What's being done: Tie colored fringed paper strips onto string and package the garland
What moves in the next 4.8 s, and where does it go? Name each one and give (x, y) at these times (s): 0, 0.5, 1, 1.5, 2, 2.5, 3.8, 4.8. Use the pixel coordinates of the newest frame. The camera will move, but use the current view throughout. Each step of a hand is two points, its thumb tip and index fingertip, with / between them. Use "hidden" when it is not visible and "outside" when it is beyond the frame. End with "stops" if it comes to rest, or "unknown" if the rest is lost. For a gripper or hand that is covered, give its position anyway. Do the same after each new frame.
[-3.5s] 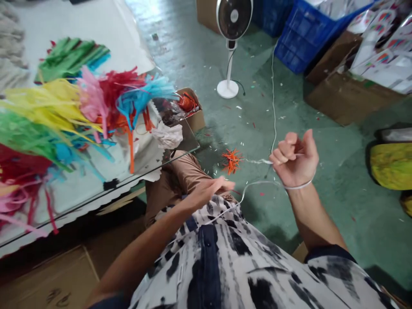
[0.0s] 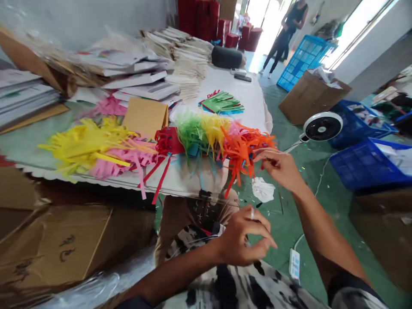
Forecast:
white string: (252, 215) (232, 225) (239, 229) (223, 233) (238, 226) (240, 278) (272, 173) (239, 195)
orange fringed paper strip: (248, 148) (248, 148) (248, 148) (248, 148) (248, 148) (248, 148) (226, 149) (219, 198)
left hand: (271, 242)/(274, 246) (244, 238)/(247, 238) (243, 236)/(244, 244) (215, 204)/(232, 200) unknown
right hand: (263, 165)/(253, 165) (235, 217)/(233, 212) (259, 207)/(251, 212) (218, 239)/(217, 234) (344, 226)/(330, 227) (308, 226)/(300, 212) (261, 167)/(255, 169) (221, 181)/(220, 183)

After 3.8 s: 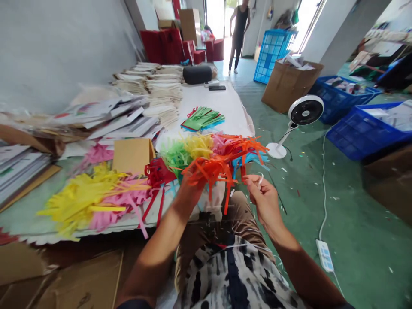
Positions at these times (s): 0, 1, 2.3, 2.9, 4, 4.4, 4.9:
white string: (259, 182) (233, 214) (218, 214) (220, 210) (209, 199) (211, 204) (210, 203)
orange fringed paper strip: (211, 170) (215, 222) (211, 219) (211, 220) (200, 225) (200, 223) (201, 222)
left hand: (209, 165)/(206, 163) (211, 195)/(214, 198) (205, 199)/(205, 198) (206, 204)/(200, 200) (200, 204)/(199, 204) (203, 202)/(198, 194) (204, 203)/(199, 198)
right hand: (247, 179)/(245, 180) (212, 204)/(213, 205) (212, 200)/(210, 199) (208, 197)/(208, 201) (206, 197)/(211, 201) (210, 203)/(209, 204) (209, 201)/(210, 203)

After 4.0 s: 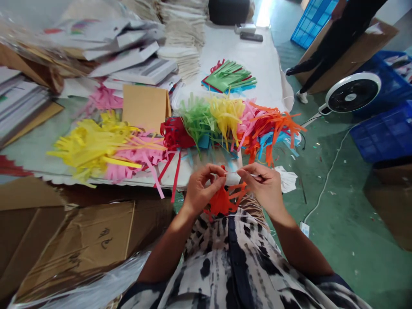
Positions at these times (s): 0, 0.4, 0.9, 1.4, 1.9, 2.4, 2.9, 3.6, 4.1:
white string: (237, 174) (239, 180) (237, 178) (242, 181) (242, 182) (267, 173) (291, 173) (277, 218) (273, 221)
orange fringed paper strip: (223, 198) (223, 196) (225, 195) (230, 196) (224, 206) (218, 206) (230, 183) (238, 174) (256, 178)
blue fringed paper strip: (276, 142) (276, 142) (276, 142) (276, 142) (276, 142) (276, 142) (276, 142) (278, 140) (246, 145)
left hand: (227, 177)/(224, 177) (230, 176)/(223, 166) (231, 178)/(224, 170) (239, 182)/(234, 173) (230, 164)/(227, 167) (256, 186)/(250, 181) (258, 160)/(250, 162) (271, 147)/(276, 147) (248, 129)/(254, 121)
right hand: (237, 171)/(238, 176) (238, 178)/(236, 179) (237, 176)/(236, 178) (238, 174)/(235, 179) (241, 174)/(234, 173) (276, 165)/(267, 170) (309, 159)/(298, 170) (274, 129)/(265, 139) (278, 130)/(270, 142)

